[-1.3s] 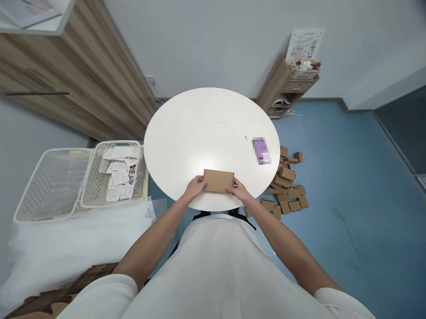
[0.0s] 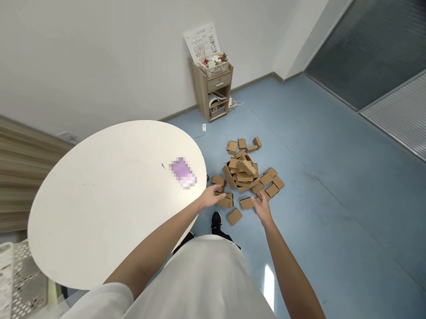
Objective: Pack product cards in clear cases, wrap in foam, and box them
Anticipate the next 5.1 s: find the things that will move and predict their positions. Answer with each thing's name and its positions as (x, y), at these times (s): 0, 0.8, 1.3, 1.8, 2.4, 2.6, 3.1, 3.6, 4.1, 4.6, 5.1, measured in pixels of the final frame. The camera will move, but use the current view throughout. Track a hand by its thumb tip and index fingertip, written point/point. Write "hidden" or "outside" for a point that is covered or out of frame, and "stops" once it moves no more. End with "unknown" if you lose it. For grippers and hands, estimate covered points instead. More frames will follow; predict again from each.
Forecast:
white card of reddish press-on nails: hidden hidden hidden hidden hidden hidden hidden outside (1, 304) outside outside
left hand: (225, 195)/(222, 186) (147, 240)/(150, 232) (145, 235)/(147, 231) (123, 247)/(123, 242) outside outside outside outside outside/(7, 303) outside outside
right hand: (252, 197)/(261, 191) (181, 202)/(187, 189) (176, 187)/(182, 177) (149, 202)/(151, 193) (75, 297)/(75, 289) outside outside outside (7, 295)/(4, 292) outside outside

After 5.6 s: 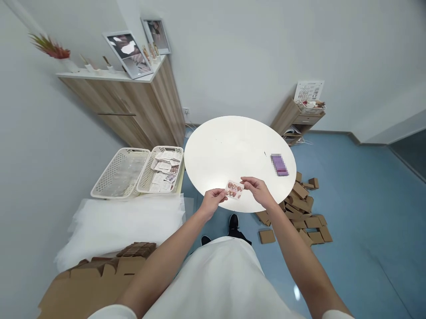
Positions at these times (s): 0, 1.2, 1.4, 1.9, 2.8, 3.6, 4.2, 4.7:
white card of reddish press-on nails: (234, 191) (249, 173) (245, 173) (220, 170) (205, 174) (197, 169) stops
left hand: (227, 192)/(228, 192) (246, 178)/(243, 167) (245, 178)/(237, 164) (218, 177)/(216, 165) (201, 184)/(203, 174) (193, 181)/(195, 172) stops
right hand: (244, 183)/(240, 180) (255, 181)/(254, 167) (250, 180)/(248, 168) (226, 174)/(224, 163) (211, 182)/(211, 174) (201, 181)/(201, 173) stops

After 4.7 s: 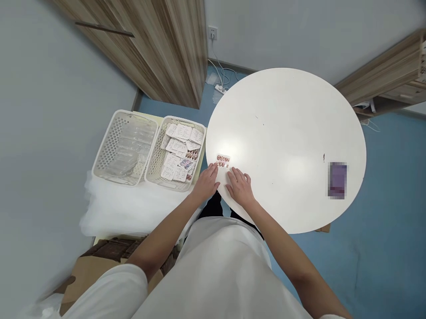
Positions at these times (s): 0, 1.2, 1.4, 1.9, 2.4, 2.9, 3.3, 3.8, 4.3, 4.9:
clear hinged plastic case: hidden hidden hidden hidden (142, 156) (125, 162) (129, 227) (216, 278) (295, 246) (313, 214)
left hand: (219, 183)/(220, 168) (165, 244)/(150, 229) (147, 242)/(136, 226) (133, 180)/(129, 168) unknown
right hand: (228, 185)/(228, 173) (188, 219)/(179, 210) (173, 216)/(165, 207) (140, 163)/(139, 158) (142, 154)/(145, 152) (130, 159)/(130, 156) (131, 224)/(134, 204) (221, 282)/(219, 251) (316, 253)/(316, 247) (327, 224)/(325, 222)

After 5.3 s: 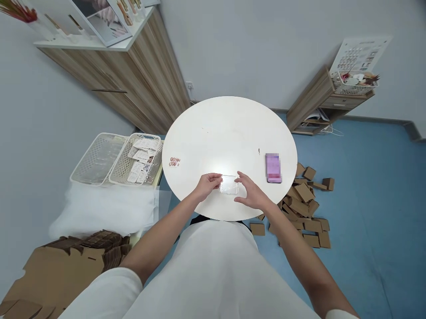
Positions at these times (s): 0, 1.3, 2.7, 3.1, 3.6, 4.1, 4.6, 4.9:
left hand: (223, 179)/(223, 177) (225, 196)/(225, 176) (228, 199)/(224, 177) (226, 197)/(222, 182) (226, 197)/(221, 183) (221, 195)/(221, 187) (221, 196)/(220, 187) (215, 199)/(213, 191)
right hand: (237, 200)/(235, 184) (233, 195)/(236, 182) (236, 181)/(238, 172) (230, 191)/(234, 181) (232, 191)/(237, 183) (235, 189)/(235, 185) (236, 190)/(236, 186) (238, 190)/(243, 185)

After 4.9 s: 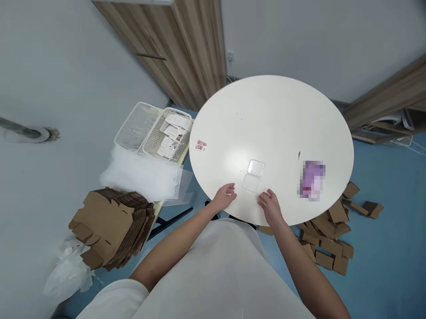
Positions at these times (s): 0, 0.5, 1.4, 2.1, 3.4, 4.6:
white card of reddish press-on nails: (200, 145) (200, 145) (200, 145) (200, 146) (184, 194) (247, 190)
left hand: (235, 195)/(234, 185) (177, 205)/(181, 192) (151, 194)/(156, 183) (194, 152)/(197, 140) (178, 198)/(182, 180) (238, 197)/(245, 183)
right hand: (263, 194)/(269, 188) (203, 202)/(209, 191) (152, 193)/(161, 185) (203, 154)/(208, 143) (191, 201)/(189, 183) (252, 200)/(253, 183)

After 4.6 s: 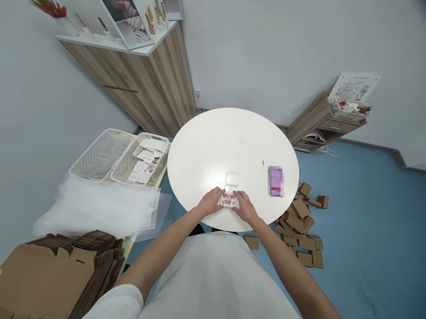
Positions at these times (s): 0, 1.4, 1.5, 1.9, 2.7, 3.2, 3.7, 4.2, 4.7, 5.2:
white card of reddish press-on nails: (228, 199) (231, 190) (232, 190) (232, 191) (225, 204) (216, 215) (219, 229) (227, 212) (230, 198) (232, 195)
clear hinged plastic case: (232, 184) (232, 184) (232, 186) (232, 188) (228, 199) (220, 210) (222, 222) (229, 208) (231, 196) (232, 193)
left hand: (222, 207)/(226, 193) (226, 200)/(227, 188) (227, 200)/(228, 192) (226, 195)/(226, 190) (219, 200)/(220, 195) (211, 202)/(213, 202) (211, 212)/(216, 208) (220, 207)/(223, 195) (222, 201)/(222, 189) (225, 199)/(224, 185)
right hand: (234, 208)/(232, 192) (238, 204)/(237, 187) (236, 204)/(238, 188) (236, 201)/(238, 188) (237, 195)/(234, 190) (229, 211)/(225, 199) (235, 223)/(229, 204) (241, 213)/(238, 192) (240, 199)/(242, 184) (241, 200)/(244, 182)

